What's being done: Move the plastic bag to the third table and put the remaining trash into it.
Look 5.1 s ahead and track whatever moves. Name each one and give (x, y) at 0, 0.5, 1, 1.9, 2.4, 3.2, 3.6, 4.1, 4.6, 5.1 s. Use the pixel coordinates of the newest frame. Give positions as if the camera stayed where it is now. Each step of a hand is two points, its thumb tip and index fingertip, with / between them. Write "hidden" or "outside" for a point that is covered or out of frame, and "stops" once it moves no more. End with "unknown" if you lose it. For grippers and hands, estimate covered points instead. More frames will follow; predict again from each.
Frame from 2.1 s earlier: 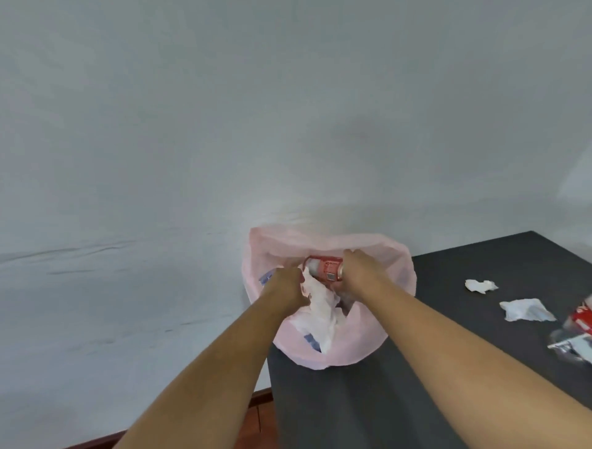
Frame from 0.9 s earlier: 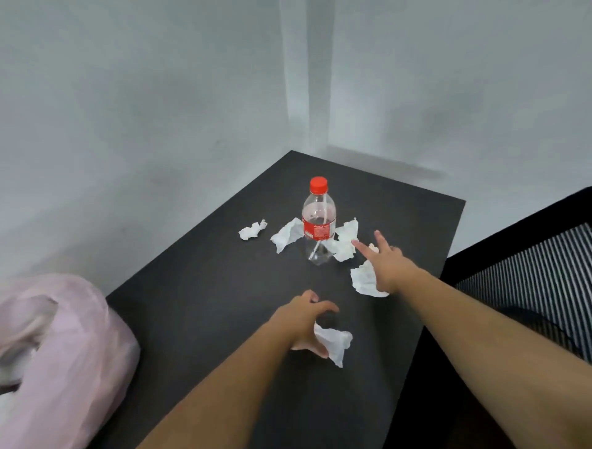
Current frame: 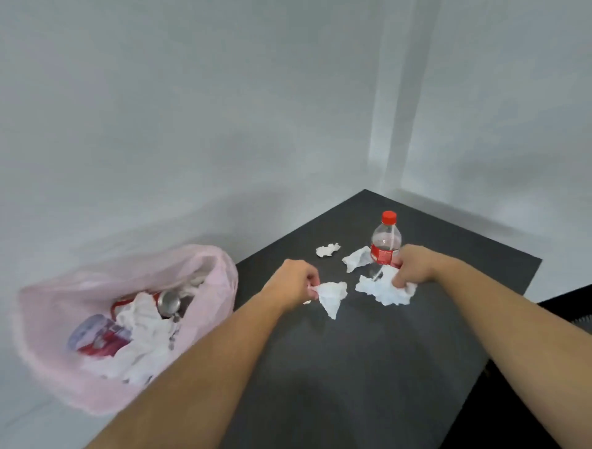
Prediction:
pink plastic bag: (125, 324) (125, 324) (125, 324) (125, 324) (125, 324) (125, 324) (125, 324) (202, 317) (207, 305) (281, 274)
clear bottle with red cap: (386, 246) (386, 246) (386, 246) (386, 252) (393, 247) (255, 195) (192, 286) (141, 287) (311, 246) (311, 246)
long crumpled white tissue: (330, 296) (87, 301) hidden hidden hidden hidden hidden hidden hidden hidden
bunch of white tissues: (385, 288) (111, 297) (141, 322) hidden hidden hidden hidden hidden hidden hidden
pair of small white tissues: (357, 258) (357, 258) (357, 258) (357, 258) (364, 274) (171, 238) hidden hidden hidden hidden
left hand: (313, 294)/(315, 293) (55, 314)/(66, 307) (123, 267)/(131, 235) (347, 277)/(328, 239) (348, 276)/(353, 275) (144, 230)/(158, 227) (89, 308)/(85, 287) (40, 355)/(29, 321) (48, 316)/(43, 269) (186, 252)/(178, 208)
right hand: (399, 286)/(407, 280) (143, 289)/(146, 296) (189, 219)/(187, 220) (364, 269)/(393, 249) (379, 268)/(399, 253) (252, 232)/(258, 203) (160, 312)/(181, 281) (128, 292)/(148, 267) (227, 278)/(223, 265) (344, 204)/(334, 182)

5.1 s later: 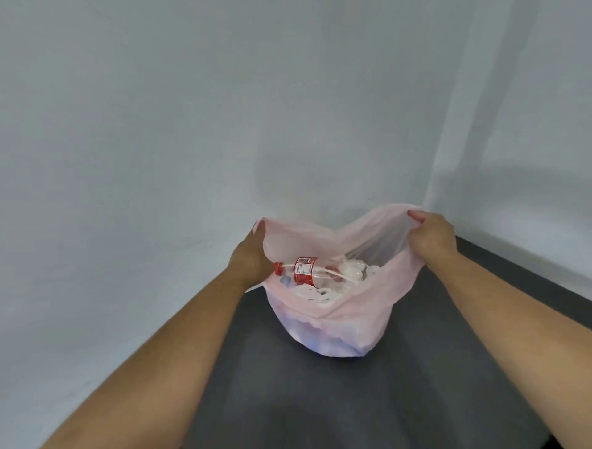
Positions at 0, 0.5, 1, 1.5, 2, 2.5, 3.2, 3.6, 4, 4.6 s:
pink plastic bag: (333, 292) (381, 302) (362, 286) stops
left hand: (271, 257)/(267, 217) (343, 289)/(337, 237) outside/(539, 393) outside unknown
right hand: (421, 232)/(411, 210) (474, 257)/(471, 233) outside outside unknown

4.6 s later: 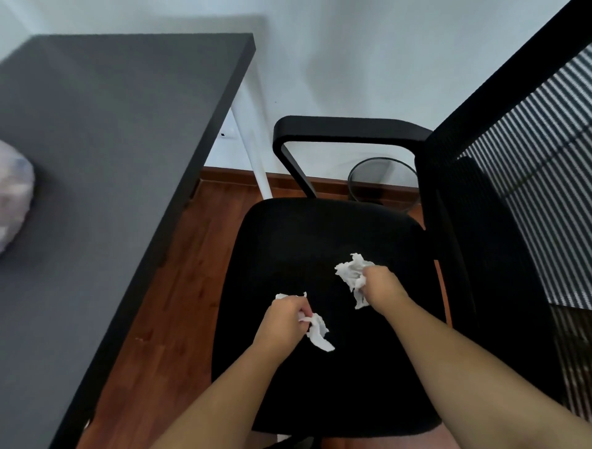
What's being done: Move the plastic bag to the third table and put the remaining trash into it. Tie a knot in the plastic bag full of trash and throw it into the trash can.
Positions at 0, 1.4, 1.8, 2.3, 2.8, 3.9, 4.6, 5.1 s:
black mesh office chair: (416, 278) (416, 278) (416, 278) (416, 278) (416, 278) (315, 216) (235, 227) (215, 214)
pair of crumpled white tissues: (312, 326) hidden outside hidden hidden hidden hidden hidden
pair of crumpled white tissues: (354, 276) hidden outside hidden hidden hidden hidden hidden

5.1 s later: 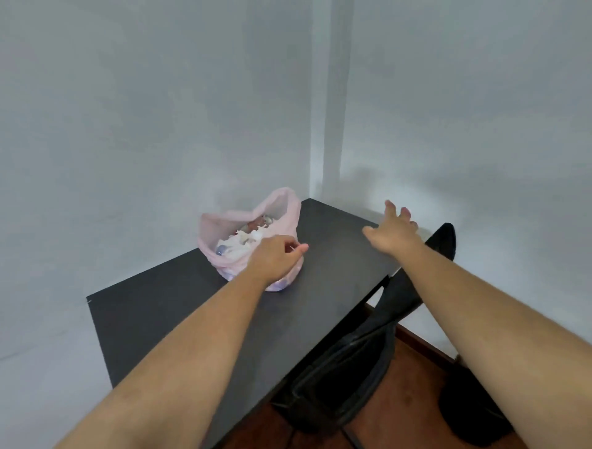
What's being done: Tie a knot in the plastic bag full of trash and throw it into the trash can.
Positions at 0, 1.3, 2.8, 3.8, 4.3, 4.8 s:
pink plastic bag: (252, 239) (249, 248) (241, 283) (252, 288) (249, 290) (246, 297)
left hand: (305, 245)/(301, 257) (149, 232)/(149, 225) (191, 214)/(204, 226) (199, 225)/(208, 239) (211, 244)/(215, 253) (212, 255)/(213, 251)
right hand: (367, 227)/(390, 200) (327, 188)/(322, 186) (224, 240)/(227, 245) (254, 195)/(267, 183) (266, 220)/(260, 232) (263, 241)/(258, 243)

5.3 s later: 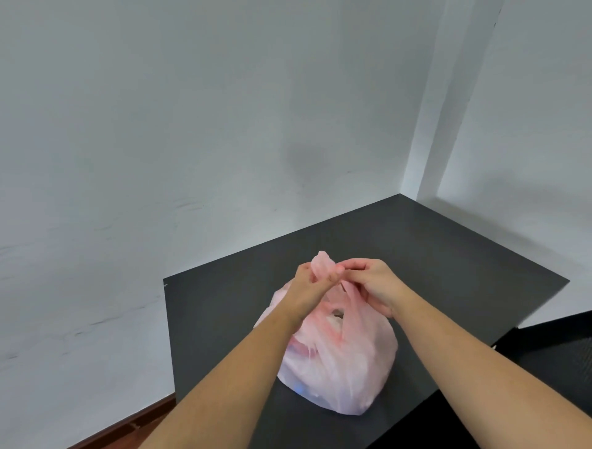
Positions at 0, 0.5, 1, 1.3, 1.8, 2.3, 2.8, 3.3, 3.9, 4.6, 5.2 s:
pink plastic bag: (338, 344) (342, 338) (350, 344) (350, 346) (346, 334) (346, 338) (345, 333) (359, 317) (378, 340) outside outside
left hand: (347, 262)/(336, 283) (316, 258)/(327, 285) (330, 284)/(341, 266) (339, 285)/(348, 271) (299, 290)/(304, 309) (308, 298)/(312, 300) (290, 306)/(292, 319) (349, 230)/(342, 241) (362, 247)/(353, 263) outside outside
right hand: (336, 275)/(332, 272) (362, 295)/(354, 299) (361, 279)/(349, 267) (351, 263)/(343, 266) (390, 277)/(384, 277) (357, 276)/(352, 278) (386, 295)/(388, 300) (359, 243)/(348, 237) (374, 219)/(369, 221) outside unknown

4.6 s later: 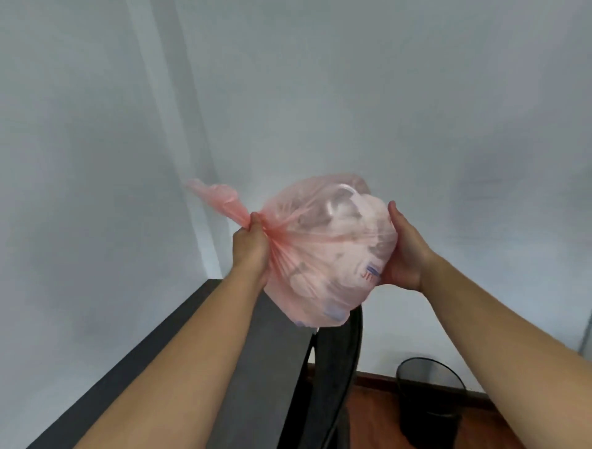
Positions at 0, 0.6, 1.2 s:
pink plastic bag: (326, 248) (486, 261) (456, 325)
left hand: (253, 214)/(265, 220) (438, 241)/(439, 248) (428, 312)/(434, 316)
right hand: (391, 202)/(348, 223) (523, 228)/(501, 241) (468, 307)/(465, 321)

